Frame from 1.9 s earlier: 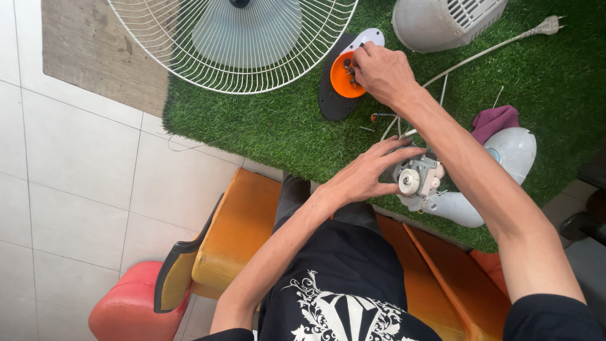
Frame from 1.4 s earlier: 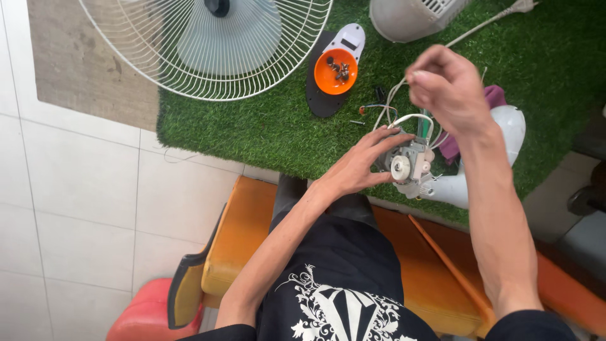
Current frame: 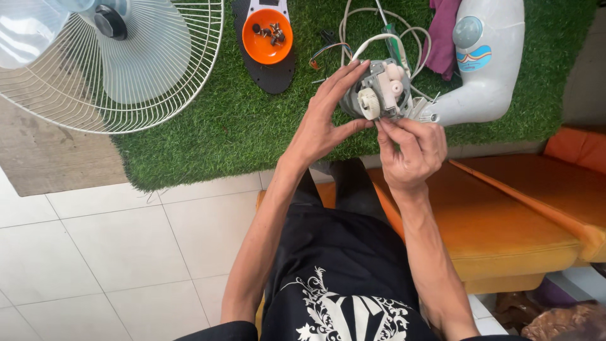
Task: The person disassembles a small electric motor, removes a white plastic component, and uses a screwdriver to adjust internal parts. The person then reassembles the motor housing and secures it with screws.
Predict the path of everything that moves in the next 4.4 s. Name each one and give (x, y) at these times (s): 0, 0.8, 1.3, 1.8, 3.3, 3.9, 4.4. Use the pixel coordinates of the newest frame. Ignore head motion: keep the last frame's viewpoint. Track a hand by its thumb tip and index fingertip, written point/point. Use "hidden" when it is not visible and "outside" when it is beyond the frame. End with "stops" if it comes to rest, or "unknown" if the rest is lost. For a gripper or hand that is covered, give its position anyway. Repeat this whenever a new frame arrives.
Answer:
grey fan motor with white gearbox: (378, 91) (374, 95) (377, 94) (378, 95) (385, 97) stops
thin silver screw: (379, 119) (380, 121) (382, 123) hidden (386, 125) (389, 128) hidden
left hand: (372, 130)/(365, 64) (355, 127)/(364, 72) (359, 127)/(365, 71) (359, 126)/(366, 71) (365, 129)/(373, 75) stops
right hand: (377, 121)/(386, 121) (378, 122)/(383, 123) (373, 128)/(385, 117) (367, 124)/(382, 119) (381, 124)/(390, 126) (382, 127)/(390, 125) (383, 132)/(395, 130)

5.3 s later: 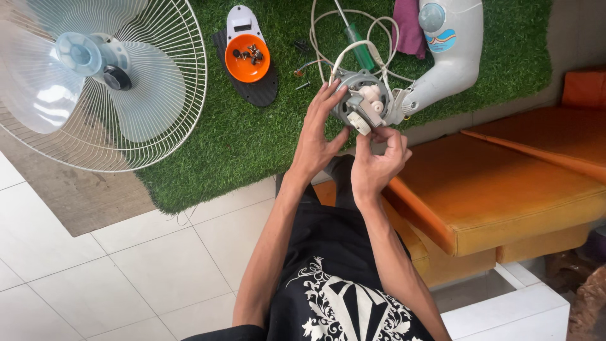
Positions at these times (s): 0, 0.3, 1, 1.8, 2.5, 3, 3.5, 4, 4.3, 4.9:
grey fan motor with white gearbox: (362, 101) (364, 101) (363, 102) (364, 99) (346, 89) stops
thin silver screw: hidden (374, 132) (390, 134) (244, 59) hidden hidden hidden hidden hidden hidden
left hand: (347, 132)/(344, 88) (348, 131)/(346, 89) (355, 134)/(345, 89) (359, 132)/(340, 85) (329, 116)/(311, 77) (260, 71)/(249, 55) (258, 65)/(246, 53) (258, 69)/(244, 59) (256, 63)/(246, 51) (250, 65)/(247, 56)
right hand: (361, 130)/(371, 132) (363, 132)/(373, 131) (389, 135)/(396, 131) (242, 62)/(249, 57) (341, 107)/(360, 71) (345, 101)/(363, 71) stops

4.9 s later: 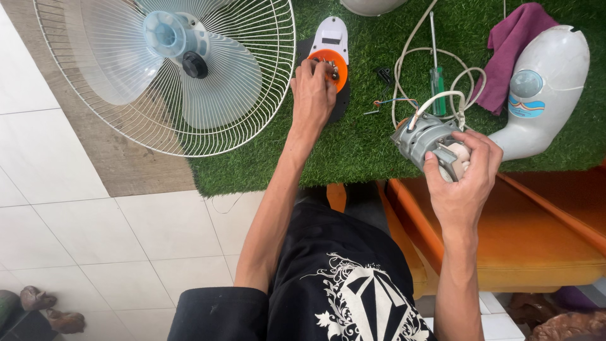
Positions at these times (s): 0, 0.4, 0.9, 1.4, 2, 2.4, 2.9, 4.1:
right hand: (428, 156)/(455, 139) (430, 155)/(456, 139) (431, 155)/(458, 139) (433, 154)/(460, 138) (435, 155)/(464, 136) (435, 154)/(464, 136) (437, 153)/(466, 135) (441, 153)/(469, 133)

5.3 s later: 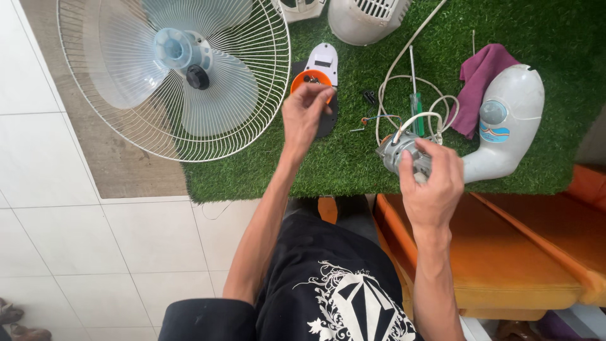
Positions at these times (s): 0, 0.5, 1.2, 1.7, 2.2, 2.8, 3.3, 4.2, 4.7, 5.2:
grey fan motor with white gearbox: (405, 155) (402, 152) (402, 152) (402, 152) (402, 152) (402, 152) (402, 152) (402, 152) (402, 152) (395, 163)
long silver screw: (357, 130) (357, 130) (357, 130) (357, 130) (357, 130) (356, 126) (297, 95) stops
small dark screw: (331, 89) (399, 141) (404, 143) hidden hidden hidden hidden (400, 188) (407, 215) (409, 187)
left hand: (329, 91)/(329, 91) (397, 138)/(396, 142) (386, 122)/(383, 138) (368, 111)/(378, 127) (315, 92)/(308, 92) (341, 131)/(346, 127) (329, 103)/(324, 102) (396, 186)/(387, 187) (408, 211)/(396, 214) (389, 194)/(416, 180)
right hand: (406, 153)/(420, 143) (395, 147)/(406, 138) (402, 147)/(412, 141) (383, 157)/(400, 135) (386, 154)/(404, 135) (385, 152)/(404, 134) (401, 145)/(415, 132) (398, 200)/(409, 198) (400, 221)/(409, 220) (406, 189)/(416, 187)

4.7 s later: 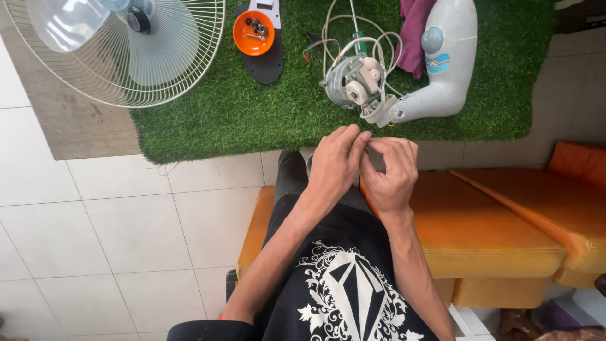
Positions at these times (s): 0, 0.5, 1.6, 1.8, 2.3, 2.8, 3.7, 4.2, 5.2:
green-handled screwdriver: (357, 34) (357, 34) (357, 34) (357, 34) (357, 34) (357, 34) (365, 33) (428, 1) (465, 123)
small dark screw: (367, 140) (371, 116) (368, 110) (368, 110) (368, 109) (370, 113) hidden hidden hidden
left hand: (368, 134)/(357, 143) (351, 127)/(371, 88) (351, 120)/(372, 84) (350, 121)/(372, 83) (351, 120)/(373, 79) (353, 120)/(375, 79) (361, 115)/(375, 76) (363, 115)/(372, 76) (362, 116)/(369, 75)
right hand: (361, 148)/(369, 143) (368, 119)/(378, 116) (368, 116)/(370, 108) (366, 117)/(370, 108) (363, 115)/(368, 105) (365, 134)/(369, 115) (367, 56)/(378, 47) (415, 21)/(421, 14) (475, 126)/(513, 105)

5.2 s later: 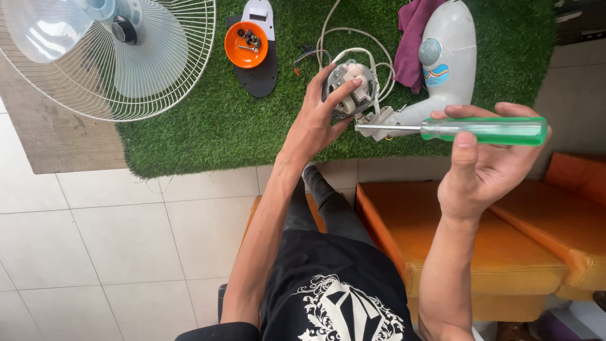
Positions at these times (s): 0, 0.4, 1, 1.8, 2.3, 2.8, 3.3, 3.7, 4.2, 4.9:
green-handled screwdriver: (454, 130) (434, 118) (415, 107) (392, 105) (397, 111) (397, 115) (397, 121) (411, 127) (410, 124) (418, 118)
right hand: (464, 133)/(503, 112) (428, 121)/(472, 106) (388, 94)/(437, 79) (406, 101)/(413, 72) (437, 105)/(418, 67) (403, 96)/(435, 89) (415, 114)/(428, 87) (464, 130)/(445, 84) (432, 100)/(451, 85) (458, 87)/(467, 86)

